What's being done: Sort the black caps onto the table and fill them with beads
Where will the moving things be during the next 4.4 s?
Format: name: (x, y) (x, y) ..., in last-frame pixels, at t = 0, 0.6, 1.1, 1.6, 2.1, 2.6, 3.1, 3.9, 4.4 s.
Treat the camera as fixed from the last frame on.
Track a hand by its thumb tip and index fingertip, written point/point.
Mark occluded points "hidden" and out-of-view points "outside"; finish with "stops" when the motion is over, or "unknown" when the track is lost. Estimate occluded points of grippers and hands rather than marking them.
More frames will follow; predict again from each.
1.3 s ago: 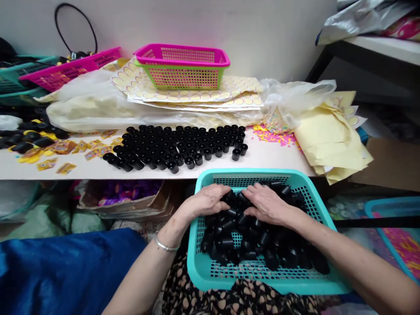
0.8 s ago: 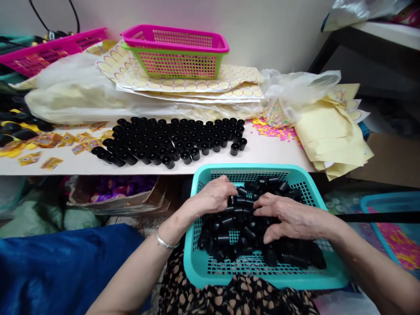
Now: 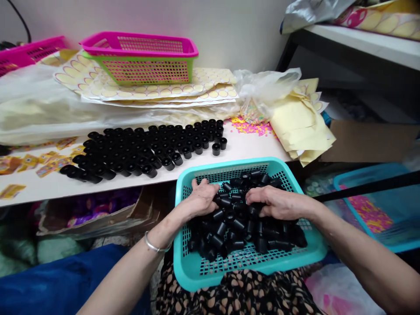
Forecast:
black plastic cap: hidden (227, 198) (228, 196) (229, 198) (232, 198) (229, 185) (231, 142) stops
left hand: (214, 206)/(217, 199) (237, 211)/(235, 197) (237, 210)/(236, 197) (240, 212)/(239, 200) (239, 212)/(242, 197) (236, 197)/(233, 180) (199, 193)/(201, 190) (186, 198)/(197, 200) (211, 218)/(215, 218)
right hand: (263, 214)/(251, 213) (251, 205)/(242, 202) (255, 203)/(246, 198) (254, 205)/(245, 201) (247, 213)/(239, 190) (234, 191)/(229, 182) (233, 144)/(232, 139) (243, 219)/(238, 218) (254, 212)/(254, 206)

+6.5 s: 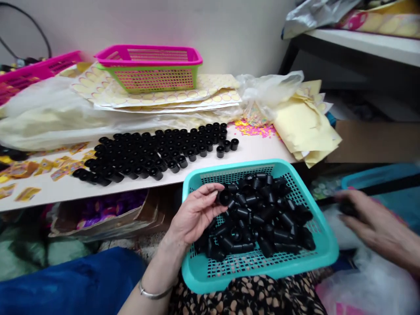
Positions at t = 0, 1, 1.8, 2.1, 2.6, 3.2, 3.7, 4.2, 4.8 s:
black plastic cap: (223, 198) (244, 205) (212, 161) (211, 157) stops
black plastic cap: hidden hidden hidden hidden (211, 197) (196, 198) (206, 198) (209, 197) (213, 189)
left hand: (220, 196)/(222, 187) (251, 204)/(247, 196) (191, 217)/(193, 217) (203, 215)/(211, 219) (209, 210)/(214, 199) (196, 193)/(196, 188) (206, 193)/(200, 189) (213, 192)/(205, 191) (220, 187)/(215, 182)
right hand: (322, 217)/(316, 198) (246, 217)/(251, 180) (211, 160)/(210, 161) (211, 164)/(211, 164) (227, 207)/(222, 208) (209, 211)/(206, 214) (221, 203)/(217, 193) (222, 204)/(221, 197) (220, 196)/(217, 179)

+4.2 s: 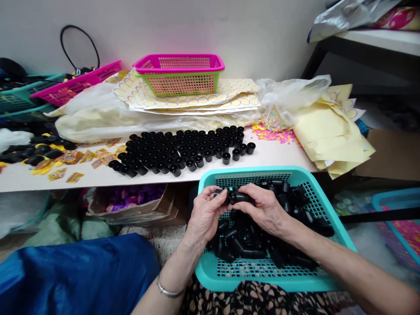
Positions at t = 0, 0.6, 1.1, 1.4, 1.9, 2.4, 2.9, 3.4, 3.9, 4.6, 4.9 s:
black plastic cap: (223, 196) (227, 189) (249, 159) (247, 154) stops
left hand: (229, 192)/(221, 190) (236, 187)/(230, 182) (215, 207)/(219, 207) (216, 194)/(221, 196) (227, 209)/(234, 208) (220, 215)/(226, 215) (240, 226)/(239, 223) (239, 221)/(237, 220) (230, 207)/(232, 207) (226, 222)/(234, 220) (236, 213)/(235, 203)
right hand: (236, 204)/(236, 198) (235, 196)/(232, 180) (249, 160)/(249, 160) (247, 159)/(249, 155) (251, 205)/(249, 203) (256, 211)/(251, 206) (258, 232)/(253, 224) (258, 203)/(249, 197) (291, 230)/(282, 201) (251, 242)/(248, 241) (250, 199)/(245, 197)

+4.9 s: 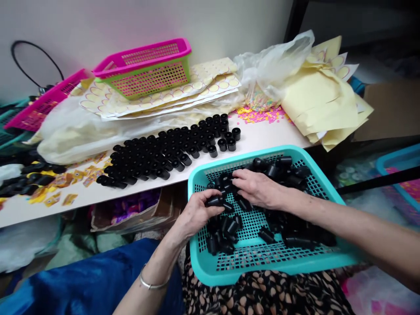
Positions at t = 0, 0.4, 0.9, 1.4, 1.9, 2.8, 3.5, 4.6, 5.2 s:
black plastic cap: hidden hidden hidden hidden hidden (243, 226) (244, 210) (224, 224) (175, 169)
left hand: (225, 208)/(225, 196) (220, 199)/(222, 187) (212, 249)/(225, 242) (232, 218)/(226, 206) (228, 225)/(237, 222) (261, 249)/(251, 223) (243, 205)/(242, 201) (221, 225)/(224, 211) (182, 169)/(179, 170)
right hand: (240, 189)/(234, 189) (271, 191)/(265, 182) (310, 218)/(316, 205) (312, 210)/(330, 201) (284, 217)/(293, 208) (276, 237)/(266, 213) (265, 226)/(255, 210) (240, 235)/(241, 223) (220, 200)/(215, 200)

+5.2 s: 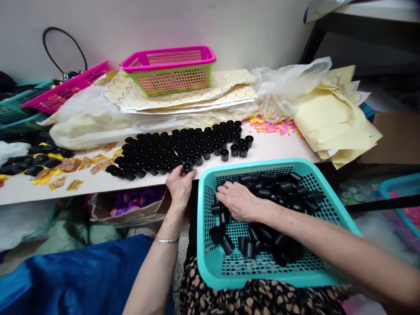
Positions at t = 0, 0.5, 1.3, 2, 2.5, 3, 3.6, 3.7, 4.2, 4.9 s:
black plastic cap: hidden hidden hidden hidden hidden (247, 234) (246, 228) (245, 227) (246, 231) (234, 224)
left hand: (195, 169)/(191, 169) (208, 192)/(207, 187) (236, 213)/(241, 200) (230, 200)/(230, 193) (227, 247)/(236, 245) (248, 245)/(245, 228) (255, 227)/(256, 221) (260, 236)/(253, 220) (268, 250)/(259, 231) (251, 236)/(242, 218)
right hand: (230, 204)/(224, 203) (253, 210)/(248, 206) (279, 232)/(273, 225) (304, 228)/(294, 209) (301, 243)/(283, 217) (289, 231)/(279, 226) (269, 224)/(256, 223) (266, 224)/(255, 223) (272, 234)/(259, 221) (246, 259)/(241, 209)

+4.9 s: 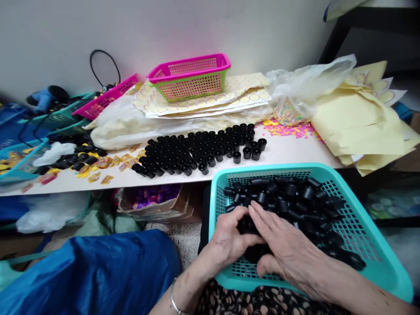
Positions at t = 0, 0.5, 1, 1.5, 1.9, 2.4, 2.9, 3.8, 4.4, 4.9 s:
black plastic cap: (245, 225) (173, 177) (178, 175) (183, 172) stops
black plastic cap: hidden hidden hidden hidden hidden hidden hidden (271, 233) (270, 211) (265, 210)
left hand: (263, 238)/(253, 220) (185, 175)/(177, 174) unknown
right hand: (257, 260)/(253, 210) (292, 216)/(286, 207) (259, 230)/(252, 224) (296, 218)/(288, 216) (287, 232)/(281, 228) (308, 239)/(313, 226) (308, 243)/(299, 222) (288, 247)/(277, 234) (279, 237)/(275, 220) (274, 234)/(272, 226)

